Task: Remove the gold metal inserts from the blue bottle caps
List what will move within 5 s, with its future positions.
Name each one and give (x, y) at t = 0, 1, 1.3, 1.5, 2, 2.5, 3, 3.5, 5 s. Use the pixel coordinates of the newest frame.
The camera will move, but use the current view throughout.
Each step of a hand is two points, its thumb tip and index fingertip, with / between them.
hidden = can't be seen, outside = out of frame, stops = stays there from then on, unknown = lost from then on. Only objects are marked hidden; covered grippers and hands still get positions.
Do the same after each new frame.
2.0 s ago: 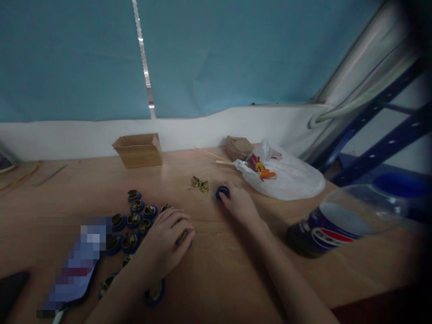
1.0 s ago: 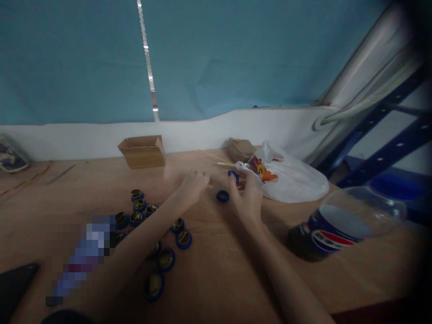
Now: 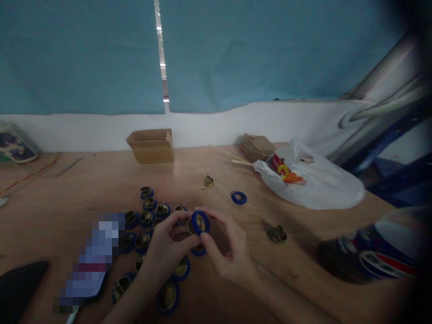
left hand: (203, 236)/(198, 218) (192, 221)/(192, 204) (189, 219)/(191, 204) (191, 222)/(194, 207) (190, 220)/(195, 210) (191, 220)/(195, 211) (190, 216)/(192, 209) (194, 221)/(193, 213) (195, 222)/(187, 215)
right hand: (205, 236)/(203, 212) (202, 230)/(195, 203) (207, 228)/(204, 198) (209, 218)/(199, 208) (208, 224)/(196, 213) (207, 220)/(199, 217) (204, 226)/(195, 207) (205, 225)/(197, 209) (219, 215)/(213, 210)

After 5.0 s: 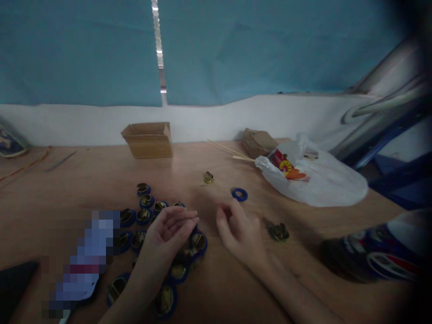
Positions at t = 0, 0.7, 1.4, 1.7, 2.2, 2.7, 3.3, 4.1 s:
blue plastic ring cap: hidden (204, 264) (203, 245) (202, 246) (203, 247) (204, 249) (205, 249) (192, 227)
gold metal insert: hidden (204, 264) (202, 244) (202, 245) (202, 246) (203, 249) (204, 248) (192, 226)
left hand: (194, 220)/(187, 213) (206, 276)/(216, 247) (210, 254)/(210, 228) (210, 253)/(209, 228) (211, 253)/(211, 230) (212, 254)/(213, 233) (212, 256)/(213, 232) (201, 238)/(191, 205)
right hand: (220, 213)/(214, 208) (230, 201)/(227, 191) (228, 205)/(226, 199) (232, 204)/(231, 199) (225, 204)/(226, 202) (224, 203)/(231, 201) (223, 207)/(228, 203) (213, 213)/(218, 225)

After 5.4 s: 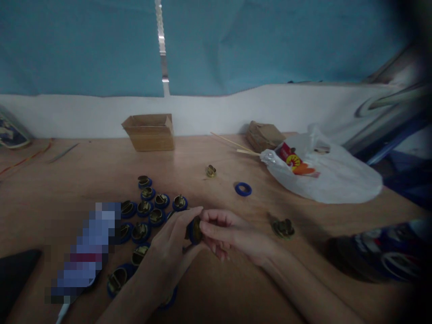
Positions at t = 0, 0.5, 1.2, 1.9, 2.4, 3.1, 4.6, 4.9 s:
blue plastic ring cap: (195, 229) (198, 228) (201, 229) (197, 221) (194, 221) (197, 223) (218, 256) (209, 268)
gold metal insert: (198, 229) (200, 228) (204, 228) (197, 220) (192, 222) (194, 225) (214, 256) (207, 268)
left hand: (201, 235)/(200, 211) (203, 235)/(203, 212) (205, 238)/(207, 212) (203, 234)/(196, 208) (198, 228)/(197, 209) (197, 226)/(197, 208) (220, 268)/(220, 247) (214, 273)/(216, 268)
right hand: (198, 223)/(207, 235) (201, 224)/(213, 230) (205, 214)/(210, 228) (204, 218)/(210, 229) (200, 225)/(206, 231) (205, 225)/(204, 228) (231, 186)/(227, 197) (249, 186)/(248, 181)

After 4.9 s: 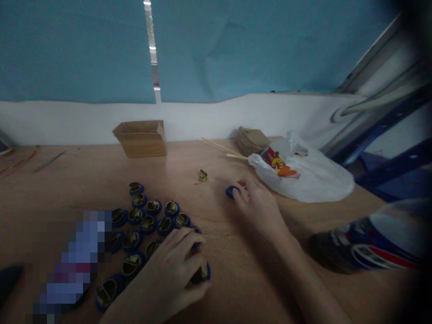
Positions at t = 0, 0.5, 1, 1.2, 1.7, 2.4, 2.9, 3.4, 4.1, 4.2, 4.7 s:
blue plastic ring cap: (200, 273) (189, 264) stops
gold metal insert: (199, 273) (190, 262) stops
blue plastic ring cap: (233, 192) (232, 194) (234, 194) (236, 192) (233, 190) (196, 221) (192, 217) (192, 214) (204, 221) (202, 219) (199, 220)
gold metal insert: (203, 176) (203, 176) (203, 176) (205, 176) (204, 197) (194, 217) (195, 217) (193, 214) (203, 219) (201, 218) (198, 219)
left hand: (205, 276)/(207, 271) (200, 261)/(211, 260) (208, 176)/(206, 168) (211, 175)/(209, 168) (207, 198)/(209, 183) (196, 228)/(190, 196) (193, 218)/(191, 198) (189, 213)/(184, 195) (202, 224)/(204, 206) (199, 223)/(202, 207) (198, 223)/(196, 208)
right hand: (237, 189)/(237, 185) (233, 196)/(230, 190) (234, 196)/(229, 188) (235, 193)/(229, 183) (223, 191)/(224, 176) (195, 225)/(189, 207) (198, 224)/(191, 202) (206, 211)/(198, 201) (212, 210)/(201, 199) (211, 207)/(200, 199) (207, 216)/(198, 199)

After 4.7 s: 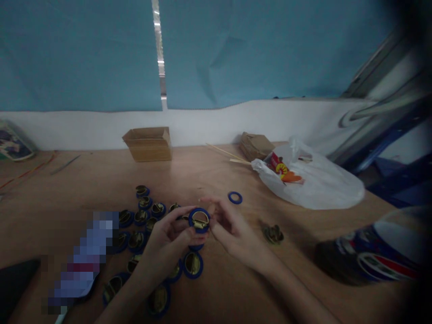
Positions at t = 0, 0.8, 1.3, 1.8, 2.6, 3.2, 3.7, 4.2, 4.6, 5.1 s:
blue plastic ring cap: (199, 221) (200, 217) (200, 218) (201, 219) (201, 218) (199, 222) (195, 220) (189, 217) (189, 223) (192, 212)
gold metal insert: (199, 221) (200, 217) (201, 218) (201, 220) (201, 219) (199, 224) (194, 225) (190, 215) (192, 221) (193, 210)
left hand: (199, 225)/(198, 210) (197, 222)/(198, 206) (199, 222)/(200, 207) (200, 225)/(202, 208) (198, 222)/(202, 209) (192, 216)/(197, 213) (190, 213)/(194, 214) (194, 220)/(192, 209) (194, 229)/(197, 214) (202, 214)/(217, 199)
right hand: (208, 219)/(200, 202) (207, 222)/(200, 202) (205, 226)/(199, 203) (203, 231)/(198, 205) (209, 218)/(202, 205) (207, 218)/(201, 207) (206, 220)/(200, 209) (202, 224)/(195, 220) (244, 187)/(239, 185) (261, 237)/(261, 221)

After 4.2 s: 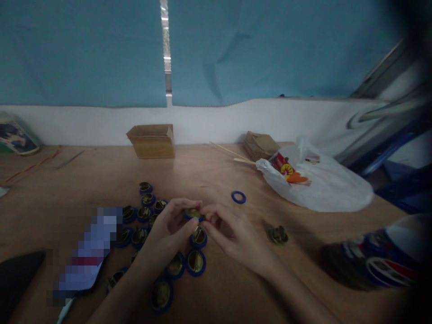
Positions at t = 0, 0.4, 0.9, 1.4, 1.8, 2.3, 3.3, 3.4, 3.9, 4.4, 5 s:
blue plastic ring cap: (193, 215) (193, 221) (195, 211) (198, 202) (199, 196) stops
gold metal insert: (194, 213) (195, 220) (197, 209) (198, 199) (199, 193) stops
blue plastic ring cap: (238, 197) (238, 197) (238, 197) (238, 197) (238, 197) (237, 198) (208, 213) (207, 214) (209, 219) (211, 224) (205, 215)
gold metal insert: (278, 235) (278, 235) (278, 235) (264, 235) (231, 217) (201, 209) (212, 213) (211, 214) (210, 219) (214, 226) (205, 216)
left hand: (198, 218)/(197, 207) (197, 227)/(201, 212) (205, 213)/(221, 198) (227, 207)/(228, 198) (228, 211)/(236, 206) (210, 216)/(209, 204) (207, 217)/(207, 200) (204, 214)/(207, 200) (203, 216)/(209, 203) (203, 223)/(210, 208) (198, 211)/(203, 199)
right hand: (206, 223)/(199, 219) (249, 187)/(244, 185) (265, 238)/(265, 222) (259, 234)/(255, 220) (224, 220)/(223, 201) (237, 200)/(235, 194) (214, 226)/(209, 201) (213, 226)/(209, 202) (218, 214)/(207, 210) (217, 215)/(209, 220) (219, 212)/(221, 221)

